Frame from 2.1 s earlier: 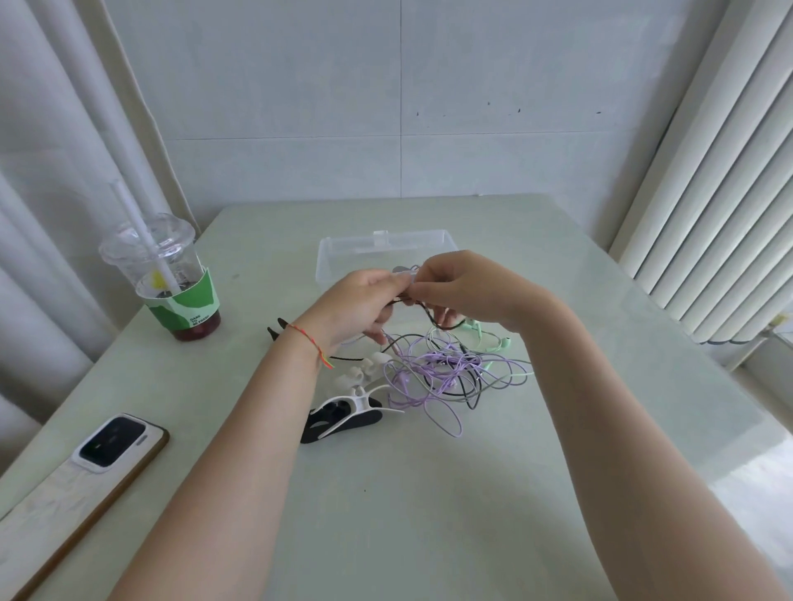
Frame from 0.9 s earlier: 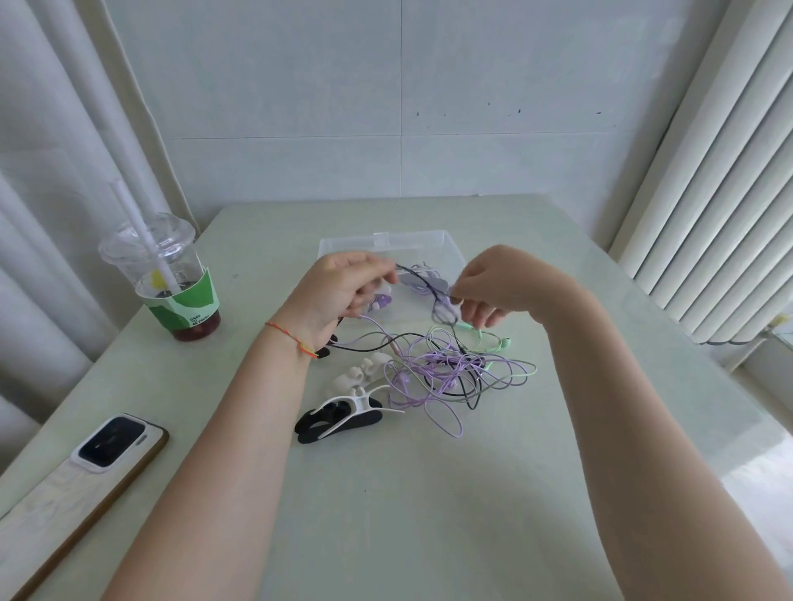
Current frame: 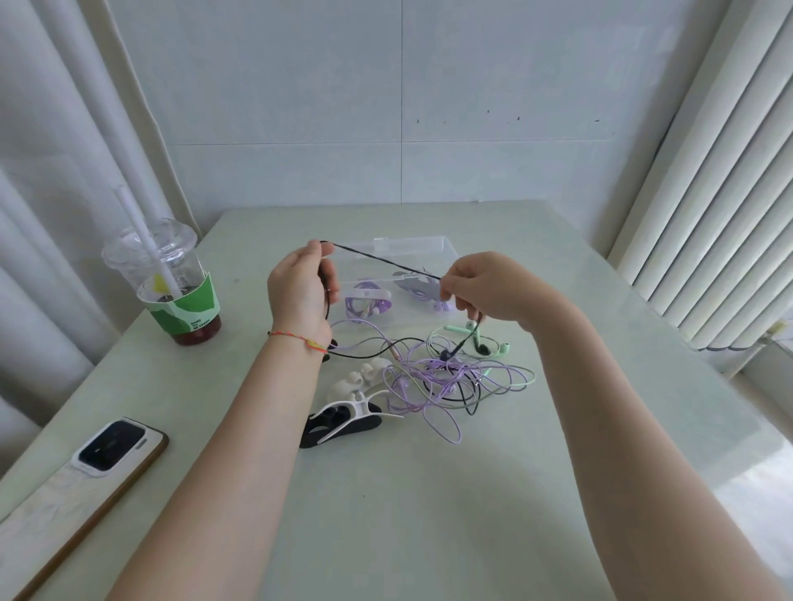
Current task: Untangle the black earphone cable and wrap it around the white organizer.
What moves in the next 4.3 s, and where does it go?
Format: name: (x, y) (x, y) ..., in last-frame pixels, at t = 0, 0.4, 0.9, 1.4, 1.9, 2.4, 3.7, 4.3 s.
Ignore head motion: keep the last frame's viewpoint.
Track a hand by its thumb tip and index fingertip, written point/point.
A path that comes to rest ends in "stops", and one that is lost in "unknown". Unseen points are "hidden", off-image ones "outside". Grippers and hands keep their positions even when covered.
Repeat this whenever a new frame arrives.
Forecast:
black earphone cable: (409, 269) (436, 298) (416, 293) (414, 337) (407, 256) (431, 327) (417, 321) (418, 272)
left hand: (315, 247)/(333, 253) (409, 277)/(416, 291) (370, 281)/(367, 303) (412, 291)/(406, 316) (391, 282)/(404, 290) (408, 274)/(401, 265) (427, 301)/(413, 321) (364, 280)/(368, 294)
right hand: (449, 284)/(446, 301) (424, 259)/(409, 249) (458, 280)/(465, 298) (385, 274)/(393, 301) (459, 229)/(462, 247) (431, 258)/(408, 243) (423, 270)/(393, 248) (466, 262)/(467, 274)

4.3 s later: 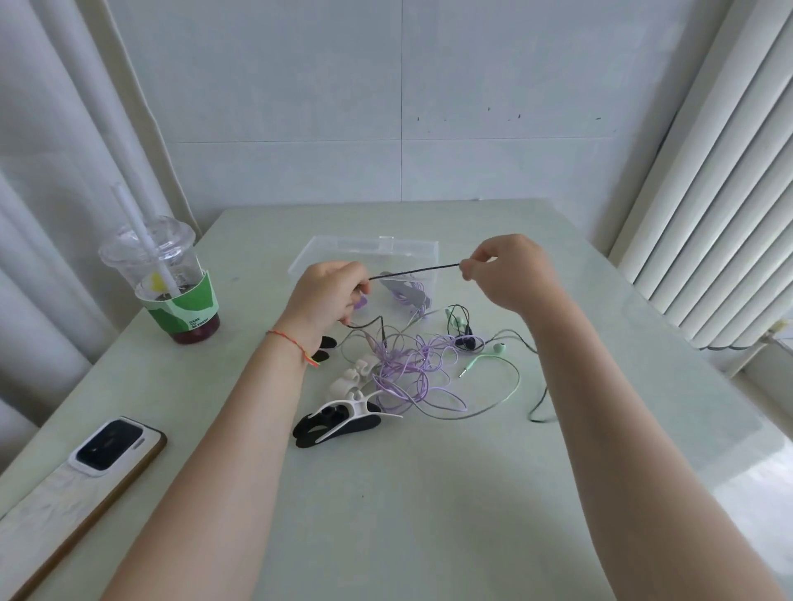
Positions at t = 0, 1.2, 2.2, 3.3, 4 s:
black earphone cable: (418, 270) (422, 244) (395, 251) (410, 283) (410, 285)
left hand: (364, 279)/(367, 293) (383, 283)/(393, 294) (380, 241)/(392, 218) (406, 295)/(423, 292) (411, 282)/(432, 282)
right hand: (466, 261)/(468, 272) (450, 249)/(435, 223) (414, 268)/(401, 279) (418, 273)/(428, 286) (425, 260)/(418, 266)

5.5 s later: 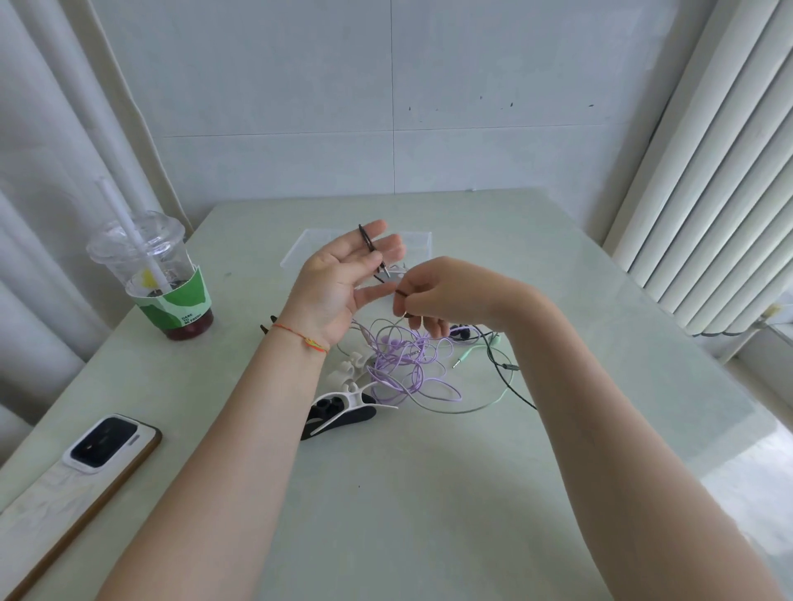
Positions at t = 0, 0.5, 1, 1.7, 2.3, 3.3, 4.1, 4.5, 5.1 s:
black earphone cable: (377, 255) (395, 271) (414, 290) (383, 258) (396, 274) (374, 252) (376, 272) (397, 276) (367, 276)
left hand: (380, 256)/(388, 225) (384, 288)/(408, 271) (404, 302)/(436, 302) (380, 244)/(393, 226) (403, 273)/(418, 269) (365, 234)/(378, 222) (341, 261)/(344, 287) (392, 257)/(395, 279) (359, 264)/(360, 278)
right hand: (411, 307)/(403, 318) (423, 281)/(416, 286) (425, 261)/(430, 273) (407, 294)/(390, 310) (411, 277)/(420, 293) (410, 305)/(407, 322) (470, 281)/(461, 280) (414, 273)/(392, 251) (483, 253)/(471, 258)

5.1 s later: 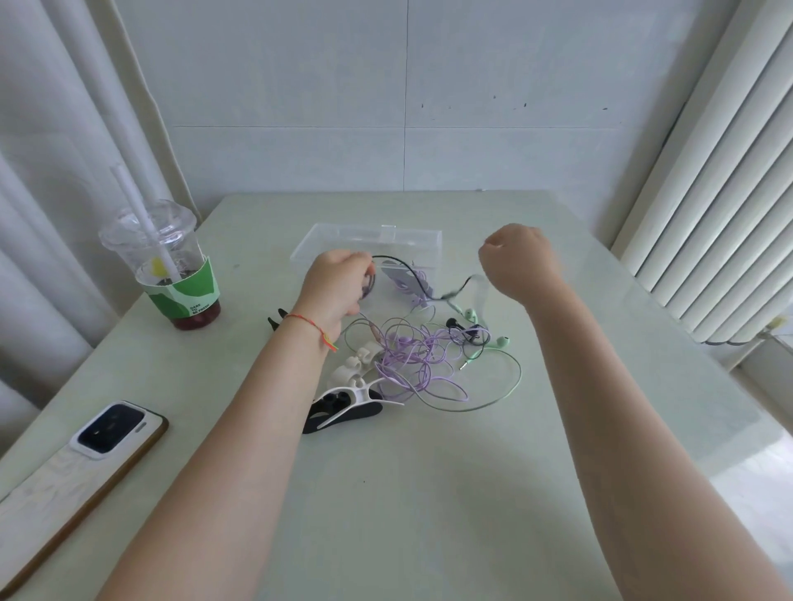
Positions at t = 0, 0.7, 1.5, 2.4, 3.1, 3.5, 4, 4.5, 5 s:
black earphone cable: (378, 273) (415, 278) (389, 247) (408, 273) (418, 283) (424, 278) (432, 279) (398, 244) (391, 241)
left hand: (370, 260)/(371, 274) (406, 264)/(417, 273) (391, 237)/(405, 229) (405, 267)/(421, 278) (417, 243)/(429, 281) (419, 247)/(431, 270) (423, 262)/(443, 262) (387, 227)/(406, 222) (385, 222)/(399, 209)
right hand: (495, 253)/(482, 258) (423, 245)/(421, 248) (408, 294)/(409, 304) (425, 251)/(434, 264) (419, 253)/(419, 260) (427, 245)/(428, 252) (430, 243)/(425, 254) (431, 255)/(422, 278) (406, 289)/(404, 306)

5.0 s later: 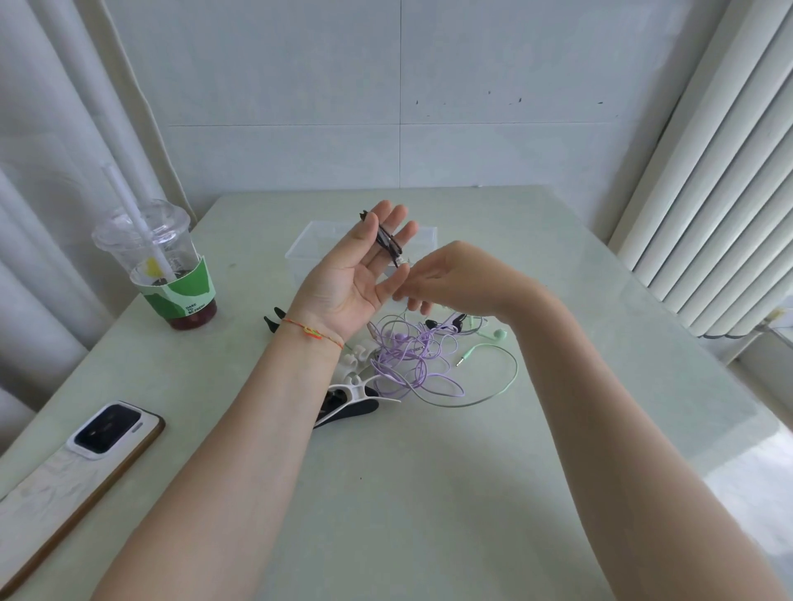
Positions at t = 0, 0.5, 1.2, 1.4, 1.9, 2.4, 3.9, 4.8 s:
black earphone cable: (384, 238) (388, 249) (396, 281) (391, 269) (380, 250) (399, 276) (412, 301) (407, 285)
left hand: (378, 219)/(392, 206) (401, 253)/(407, 244) (391, 257)/(387, 274) (380, 249)/(381, 261) (365, 227)/(380, 218) (397, 263)/(413, 274) (400, 279)/(410, 288) (400, 268)/(407, 264)
right hand: (400, 286)/(399, 302) (409, 289)/(405, 297) (435, 258)/(431, 266) (434, 260)/(422, 271) (401, 302)/(396, 311) (412, 272)/(409, 271) (409, 283)/(410, 273) (412, 274)/(415, 264)

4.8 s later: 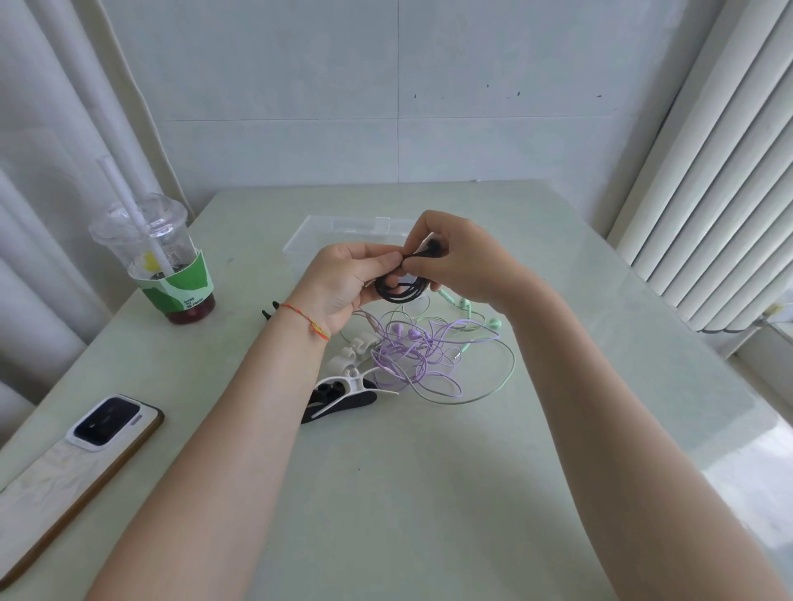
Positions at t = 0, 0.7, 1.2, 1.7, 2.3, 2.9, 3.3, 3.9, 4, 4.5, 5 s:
black earphone cable: (404, 278) (368, 315) (378, 322) (379, 310) (423, 230) (412, 238) (416, 239) (418, 232) (414, 231) (408, 236) (404, 235)
white cable organizer: (348, 354) (348, 354) (350, 348) (308, 303) (369, 259) (403, 261) (398, 261) (409, 256) (406, 252) (393, 258) (396, 251)
left hand: (397, 260)/(405, 257) (367, 288)/(370, 283) (358, 357)/(354, 358) (305, 296)/(315, 273) (351, 255)/(372, 242) (411, 281)/(412, 259) (412, 262)/(390, 242) (410, 243)/(413, 239) (407, 236)/(408, 239) (401, 238)/(402, 246) (399, 240)/(405, 236)
right hand: (409, 266)/(412, 256) (373, 297)/(381, 290) (382, 307)/(388, 303) (388, 297)/(393, 293) (434, 222)/(435, 222) (420, 229)/(420, 231) (423, 229)/(423, 230) (428, 227)/(420, 226) (424, 227)/(420, 229) (417, 225)/(418, 226) (410, 226)/(415, 222)

